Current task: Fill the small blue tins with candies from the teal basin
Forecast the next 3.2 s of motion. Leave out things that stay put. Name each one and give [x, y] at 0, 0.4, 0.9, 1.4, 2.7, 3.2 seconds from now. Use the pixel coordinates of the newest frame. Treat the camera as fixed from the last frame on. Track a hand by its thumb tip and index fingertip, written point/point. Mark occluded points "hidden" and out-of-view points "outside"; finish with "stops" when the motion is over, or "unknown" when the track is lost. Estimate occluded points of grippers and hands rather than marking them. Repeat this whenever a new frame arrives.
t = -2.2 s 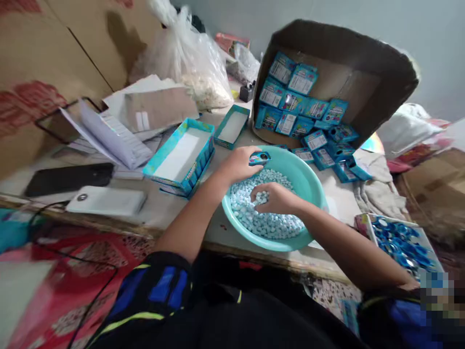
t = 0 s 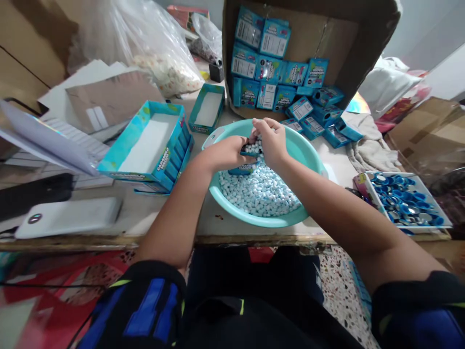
left hand: [254, 161]/[252, 153] [252, 160]/[250, 143] [252, 158]/[247, 147] [253, 154]/[248, 146] [251, 150]/[248, 142] [251, 149]/[253, 142]
right hand: [252, 111]/[256, 128] [253, 112]/[258, 129] [257, 103]/[258, 122] [258, 104]/[260, 122] [254, 106]/[241, 128] [257, 130]/[254, 137]

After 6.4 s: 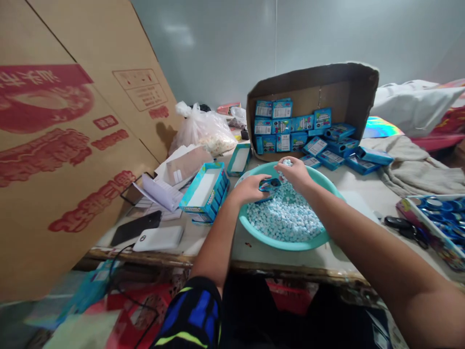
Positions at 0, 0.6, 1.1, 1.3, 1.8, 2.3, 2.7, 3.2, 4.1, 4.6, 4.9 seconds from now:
small blue candy tin: [267, 189] [271, 197] [273, 197] [270, 197] [270, 197] [274, 198] stops
handful of pale blue candies: [286, 168] [280, 168] [281, 169] [278, 169] [277, 172] [275, 182] [281, 178] [283, 178] [283, 176] hidden hidden
left hand: [271, 197]/[274, 177] [276, 196]/[277, 182] [271, 203]/[279, 187] [271, 201]/[279, 187] [272, 202]/[278, 184] [275, 199]/[276, 191] [278, 189]/[279, 186] unknown
right hand: [275, 167]/[279, 166] [270, 168]/[273, 166] [267, 169]/[272, 169] [266, 169]/[272, 170] [267, 168]/[271, 170] [271, 164]/[274, 170] [278, 152]/[281, 166] [279, 149]/[277, 163] [282, 147]/[275, 162] [285, 143]/[278, 166] [281, 146]/[273, 168]

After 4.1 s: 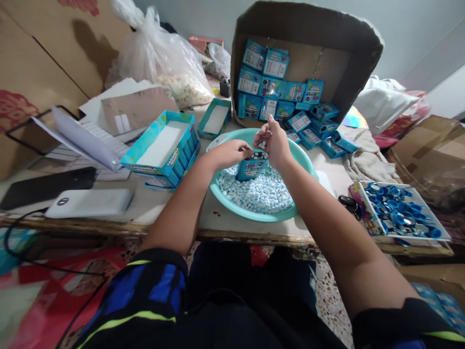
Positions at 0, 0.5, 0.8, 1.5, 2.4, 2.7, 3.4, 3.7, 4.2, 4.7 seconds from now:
left hand: [253, 152]/[252, 154] [252, 151]/[250, 154] [249, 151]/[248, 155] [243, 149]/[246, 154] [247, 149]/[246, 152] [247, 150]/[247, 152] [250, 153]/[249, 155] [249, 162]/[252, 154] stops
right hand: [269, 108]/[256, 127] [274, 103]/[259, 131] [268, 106]/[253, 134] [245, 129]/[235, 144] [254, 148]/[253, 150] [253, 150]/[254, 152] [253, 143]/[260, 152] [252, 142]/[256, 152] [254, 146]/[255, 152] [255, 145]/[257, 153]

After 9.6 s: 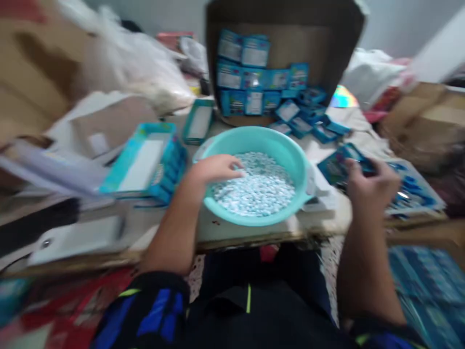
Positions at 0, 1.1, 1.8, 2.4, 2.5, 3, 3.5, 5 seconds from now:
small blue candy tin: [343, 165] [328, 157] [326, 160] [234, 122] [227, 133] [228, 128] [226, 132] [220, 136]
right hand: [351, 161]/[361, 159] [352, 187]/[338, 187] [323, 163]/[330, 153] [236, 110]/[246, 109] [231, 125]/[240, 121] [241, 110]/[235, 114] [238, 111]/[233, 124] [238, 124]/[232, 134]

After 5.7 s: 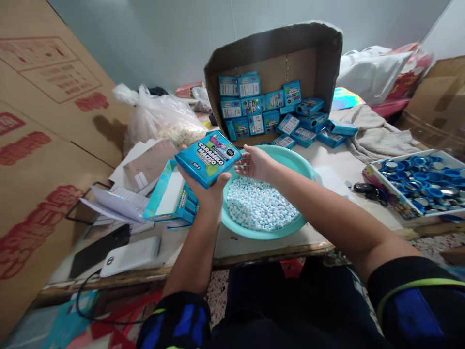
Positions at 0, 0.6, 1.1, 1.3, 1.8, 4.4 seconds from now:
small blue candy tin: [208, 158] [219, 158] [226, 157] [208, 153] [235, 161] [280, 131]
left hand: [228, 178]/[175, 147] [234, 174]/[198, 145] [238, 171]/[211, 146] [224, 169]/[197, 145] [243, 168]/[224, 153] [255, 182]/[243, 164]
right hand: [244, 147]/[238, 155] [248, 145]/[237, 150] [246, 143]/[236, 148] [252, 144]/[238, 147] [241, 151]/[234, 152] [289, 118]/[286, 107]

